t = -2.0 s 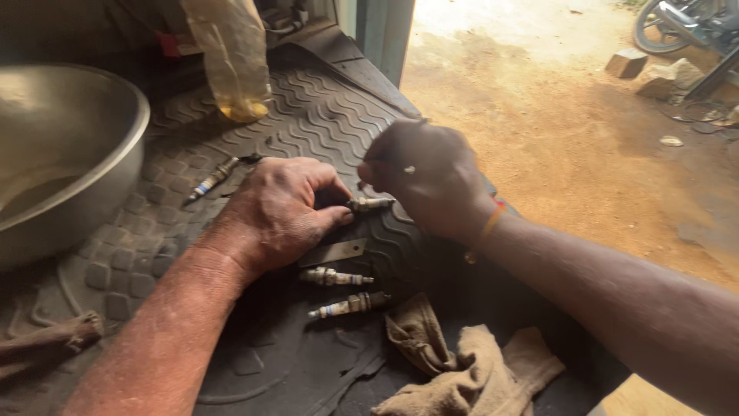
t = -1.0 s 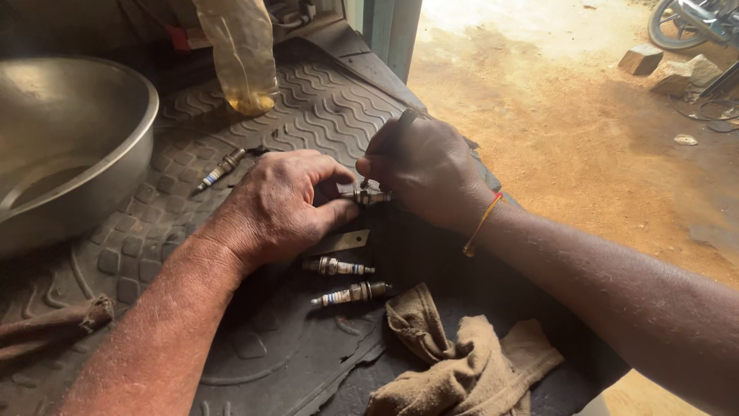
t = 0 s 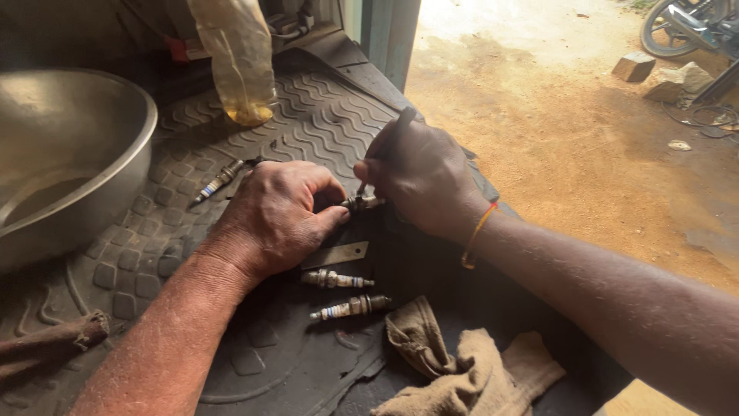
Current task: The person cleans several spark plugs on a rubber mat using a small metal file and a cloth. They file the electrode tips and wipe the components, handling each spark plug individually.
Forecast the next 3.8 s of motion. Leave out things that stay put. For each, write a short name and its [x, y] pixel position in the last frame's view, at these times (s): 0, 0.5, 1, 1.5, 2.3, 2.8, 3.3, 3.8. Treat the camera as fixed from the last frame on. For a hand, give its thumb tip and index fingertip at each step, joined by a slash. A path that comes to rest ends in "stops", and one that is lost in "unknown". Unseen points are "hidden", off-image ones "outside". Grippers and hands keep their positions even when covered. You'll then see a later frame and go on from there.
small metal file: [385, 150] [360, 186] [386, 150] [382, 153] [366, 183] hidden hidden hidden
right hand: [358, 166]/[374, 162] [354, 172]/[372, 169] [361, 161]/[381, 161] [355, 165]/[375, 168] [354, 169]/[373, 174] [369, 191]/[376, 179] [369, 186]/[380, 180] [360, 186]/[380, 175]

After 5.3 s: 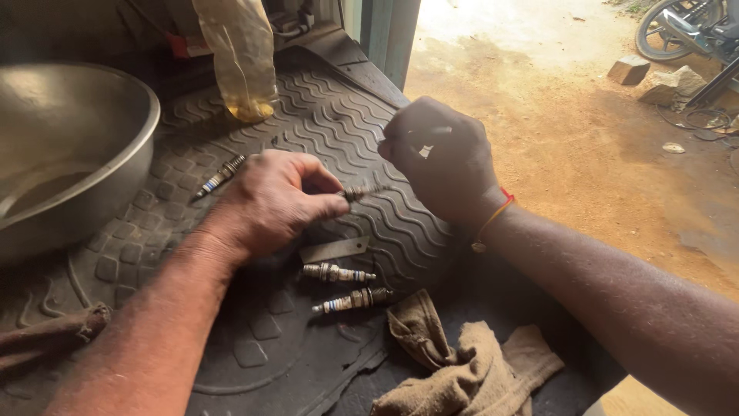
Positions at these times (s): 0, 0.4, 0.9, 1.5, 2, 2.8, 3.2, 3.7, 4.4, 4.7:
spark plug: [359, 192] [321, 142] [346, 159] [375, 179] [361, 155] [417, 217] hidden hidden hidden hidden
small metal file: [432, 132] [399, 148] [349, 174] [268, 215] stops
dark piece of sandpaper: hidden hidden outside [268, 223] [406, 165] [474, 182] [409, 189] [405, 200] [410, 209] [419, 209]
left hand: [343, 208]/[339, 192] [307, 161]/[302, 154] [378, 194]/[348, 181] [366, 197]/[352, 186] [345, 161]/[340, 158] [410, 228]/[402, 212] [408, 216]/[386, 215] [388, 204]/[382, 215] [381, 206]/[380, 215] [381, 207]/[380, 215]
right hand: [380, 146]/[389, 141] [392, 179]/[364, 188] [320, 232]/[319, 224] [16, 347]/[22, 333] [393, 187]/[417, 186] [470, 174]/[454, 167] [407, 185]/[413, 185] [403, 196]/[414, 193] [407, 191]/[411, 197] [408, 192]/[409, 198]

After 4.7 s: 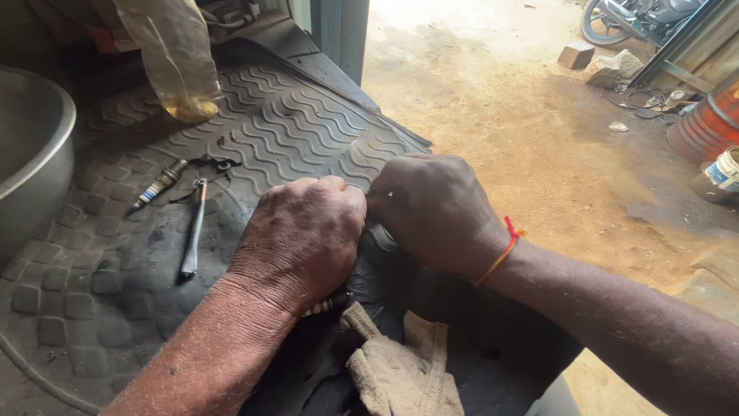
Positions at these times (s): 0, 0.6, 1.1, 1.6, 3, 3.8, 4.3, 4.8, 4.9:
dark piece of sandpaper: [379, 208] [396, 207] [360, 213] [389, 161] [363, 167] [363, 157] [359, 159] [369, 156] [360, 157]
left hand: [341, 208]/[341, 217] [335, 204]/[325, 204] [348, 189]/[343, 192] [351, 202]/[338, 198] [334, 197]/[338, 207] [344, 199]/[337, 209] [356, 204]/[338, 212] [351, 204]/[340, 215] [345, 199]/[340, 209]
right hand: [368, 191]/[370, 197] [393, 177]/[390, 174] [370, 219]/[366, 207] [392, 164]/[389, 162] [356, 185]/[368, 182] [366, 184]/[375, 183] [362, 172]/[366, 168] [376, 181]/[381, 184] [366, 176]/[368, 178]

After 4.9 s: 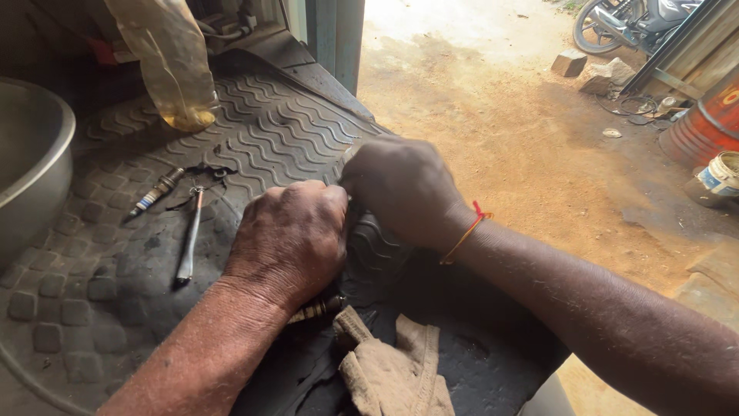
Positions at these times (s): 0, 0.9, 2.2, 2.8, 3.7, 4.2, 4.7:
dark piece of sandpaper: [350, 162] [365, 159] hidden hidden hidden hidden hidden
right hand: [357, 181]/[359, 183] [375, 197]/[373, 198] [357, 207]/[361, 208] [365, 205]/[368, 205] [366, 204]/[376, 208] [365, 204]/[369, 209] [368, 208]/[375, 213]

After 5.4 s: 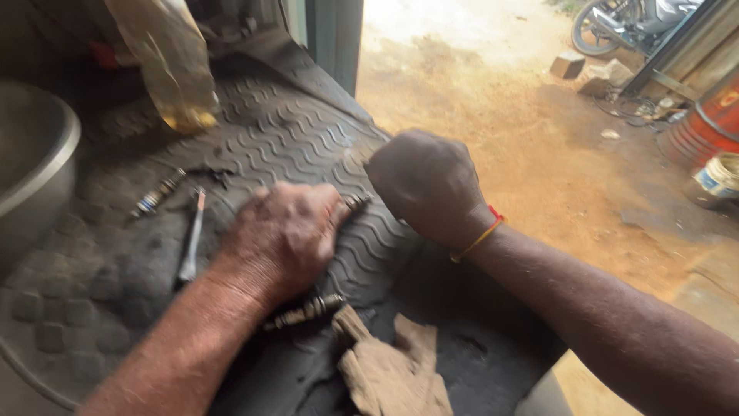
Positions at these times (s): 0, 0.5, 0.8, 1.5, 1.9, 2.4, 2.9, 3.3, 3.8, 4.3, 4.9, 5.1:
spark plug: [354, 203] [351, 203] [351, 202] [351, 201] [351, 201] [351, 204] [348, 202] [348, 204] [344, 197] stops
dark piece of sandpaper: [374, 169] [364, 166] [351, 162] [348, 162] [355, 170] [355, 168] [355, 167] [354, 165] hidden hidden [364, 157] [350, 162]
left hand: [345, 204]/[331, 218] [347, 212]/[329, 209] [337, 203]/[329, 219] [321, 207]/[331, 218] [328, 203]/[329, 221] [332, 203]/[330, 220] [332, 200]/[325, 217] [333, 204]/[323, 218] [321, 198]/[320, 217] [326, 198]/[320, 207] [336, 202]/[321, 214] [334, 204]/[320, 212]
right hand: [374, 174]/[381, 175] [368, 181]/[368, 177] [351, 182]/[356, 182] [352, 188]/[363, 194] [366, 179]/[377, 187] [371, 216]/[370, 215] [369, 213]/[371, 210] [361, 181]/[364, 176] [363, 212]/[366, 214] [361, 201]/[364, 205] [384, 195]/[391, 196] [359, 190]/[355, 187]

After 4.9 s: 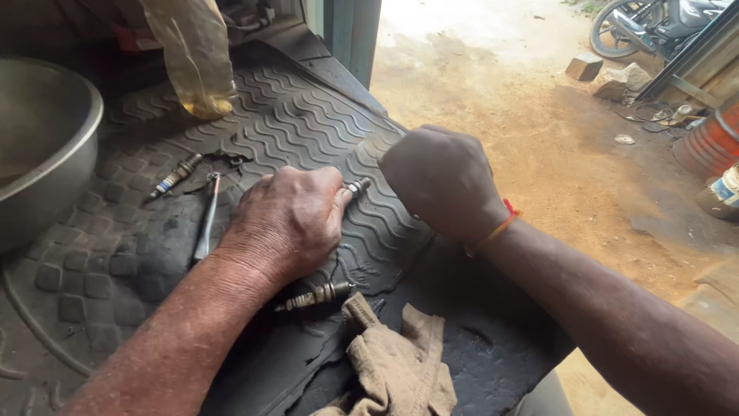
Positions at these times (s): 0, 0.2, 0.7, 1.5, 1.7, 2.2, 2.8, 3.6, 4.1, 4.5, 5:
spark plug: [354, 190] [356, 194] [354, 195] [359, 197] [356, 195] [357, 196] [360, 200] [331, 214] stops
dark piece of sandpaper: [379, 153] [365, 156] [362, 160] [371, 205] [361, 156] [368, 154] [403, 174] [322, 187] [300, 182] [303, 193] [303, 189]
left hand: [350, 196]/[335, 208] [349, 198]/[334, 206] [350, 201]/[334, 206] [350, 198]/[335, 208] [339, 198]/[332, 204] [336, 196]/[332, 206] [346, 183]/[329, 192] [313, 179]/[318, 184] [304, 183]/[319, 194] [275, 169]/[304, 165] [297, 174]/[301, 182]
right hand: [397, 191]/[405, 192] [373, 185]/[369, 181] [361, 186]/[361, 181] [379, 202]/[382, 204] [366, 175]/[368, 179] [364, 180]/[371, 182] [404, 156]/[391, 147] [346, 172]/[324, 145] [334, 182]/[313, 147] [340, 179]/[321, 134] [343, 178]/[326, 144]

